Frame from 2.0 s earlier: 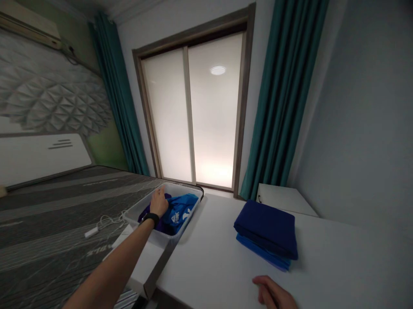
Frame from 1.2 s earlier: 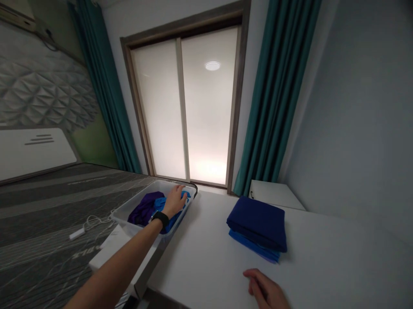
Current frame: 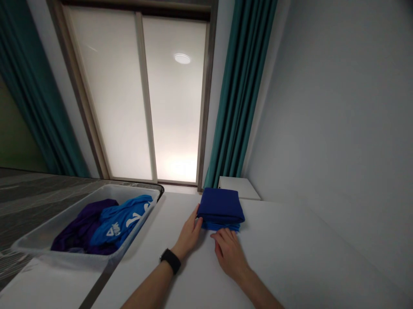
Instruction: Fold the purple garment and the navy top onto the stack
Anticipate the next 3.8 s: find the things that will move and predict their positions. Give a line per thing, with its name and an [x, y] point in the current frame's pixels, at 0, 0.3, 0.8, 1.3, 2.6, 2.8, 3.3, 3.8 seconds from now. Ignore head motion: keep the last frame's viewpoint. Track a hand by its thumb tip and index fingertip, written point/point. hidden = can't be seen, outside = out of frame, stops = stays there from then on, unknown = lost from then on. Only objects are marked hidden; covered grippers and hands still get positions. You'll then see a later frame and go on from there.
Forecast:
navy polo shirt: [221, 205] [218, 203] [225, 199] [237, 248] [203, 283] [203, 280] [209, 284] [222, 272]
left hand: [201, 217]/[199, 204] [201, 218]/[201, 205] [203, 221]/[203, 207] [200, 228]/[198, 210] outside/[215, 291] outside/[214, 292] [196, 279]/[203, 252] [186, 214]/[195, 208]
right hand: [220, 239]/[211, 236] [218, 213]/[216, 202] [242, 181]/[237, 180] [227, 198]/[214, 196] outside/[228, 282] outside/[230, 284] [260, 297]/[245, 262] [256, 235]/[237, 221]

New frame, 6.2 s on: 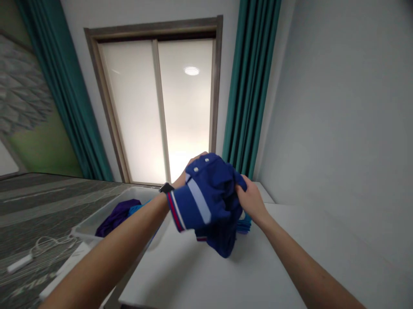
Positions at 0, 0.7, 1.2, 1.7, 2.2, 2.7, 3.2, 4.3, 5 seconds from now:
navy polo shirt: [213, 202] [217, 246] [143, 179] [137, 213] [131, 215] [125, 216] stops
turquoise T-shirt with white pattern: [245, 220] [245, 220] [245, 220] [245, 220] [245, 220] [245, 220] [229, 206] [228, 213] [220, 223]
right hand: [236, 183]/[232, 172] [224, 211]/[213, 200] [209, 247]/[204, 246] [210, 248]/[205, 248] [212, 247]/[205, 248] [227, 237]/[219, 235] [234, 201]/[233, 201] [249, 189]/[246, 190] [235, 229]/[226, 218]

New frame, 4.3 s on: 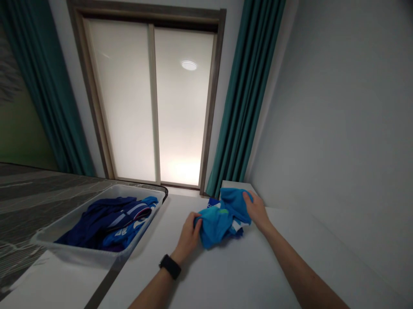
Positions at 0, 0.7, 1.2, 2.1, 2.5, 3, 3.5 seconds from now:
turquoise T-shirt with white pattern: [223, 220] [212, 230] [210, 233] [221, 268] [222, 276] [235, 277] [244, 239]
left hand: [200, 219]/[200, 219] [187, 219]/[186, 211] [185, 213]/[185, 225] [194, 222]/[197, 218] [213, 244]/[221, 231] [208, 215]/[205, 221] [198, 134]/[192, 143]
right hand: [244, 193]/[239, 194] [226, 234]/[218, 222] [220, 243]/[210, 231] [239, 218]/[232, 215] [228, 244]/[223, 243] [248, 211]/[245, 210] [303, 147]/[290, 136]

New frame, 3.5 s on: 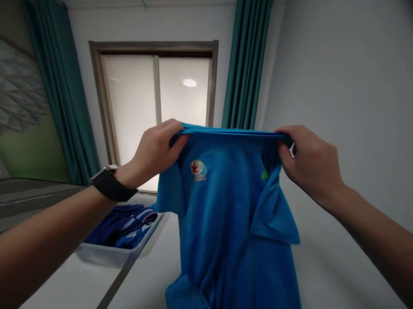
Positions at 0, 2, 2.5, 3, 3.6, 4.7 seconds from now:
turquoise T-shirt with white pattern: [229, 223] [209, 274] [194, 246] [135, 214] [141, 220] [132, 220]
left hand: [192, 148]/[190, 154] outside/[211, 242] [185, 229]/[191, 217] [133, 221]/[130, 206] [142, 219]/[142, 216] [149, 223]/[147, 227]
right hand: [270, 153]/[263, 145] [217, 263]/[209, 258] [227, 249]/[223, 243] [217, 259]/[215, 252] [217, 260]/[214, 254] [217, 261]/[214, 256]

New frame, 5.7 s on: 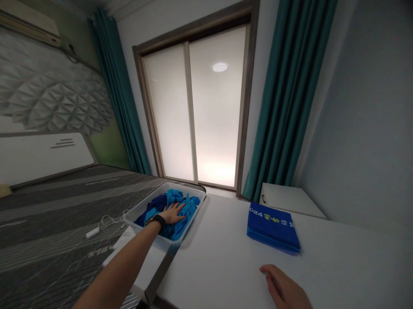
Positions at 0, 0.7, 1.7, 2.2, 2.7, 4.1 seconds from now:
royal blue marathon T-shirt: [272, 226] [272, 226] [269, 222] [268, 222] [268, 223] [268, 243]
left hand: [185, 217]/[184, 204] [254, 236]/[260, 236] [254, 247]/[262, 251] [256, 249]/[264, 253] [256, 247]/[264, 251] [242, 216]/[244, 221]
right hand: [267, 276]/[260, 273] [270, 270]/[262, 266] [272, 229]/[269, 221] [275, 230]/[270, 224] [275, 227]/[271, 225] [305, 229]/[302, 236]

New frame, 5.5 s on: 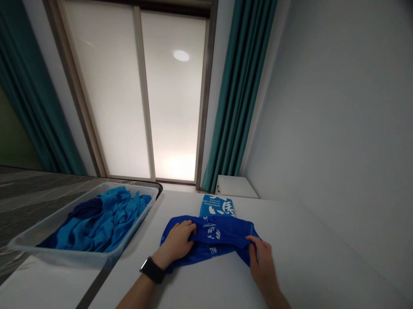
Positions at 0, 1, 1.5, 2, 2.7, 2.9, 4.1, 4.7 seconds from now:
royal blue marathon T-shirt: [212, 239] [234, 241] [217, 269] [219, 265] [130, 181] [127, 189] [118, 218] [118, 219]
left hand: [188, 239]/[196, 237] [184, 157]/[196, 157] [189, 292]/[204, 242] [216, 276]/[216, 238] [127, 179]/[117, 162] unknown
right hand: [252, 245]/[246, 239] [293, 173]/[281, 169] [241, 292]/[228, 252] [223, 253]/[213, 246] [210, 246]/[206, 248] [209, 251]/[205, 251] [210, 254]/[204, 257] [210, 255]/[204, 258]

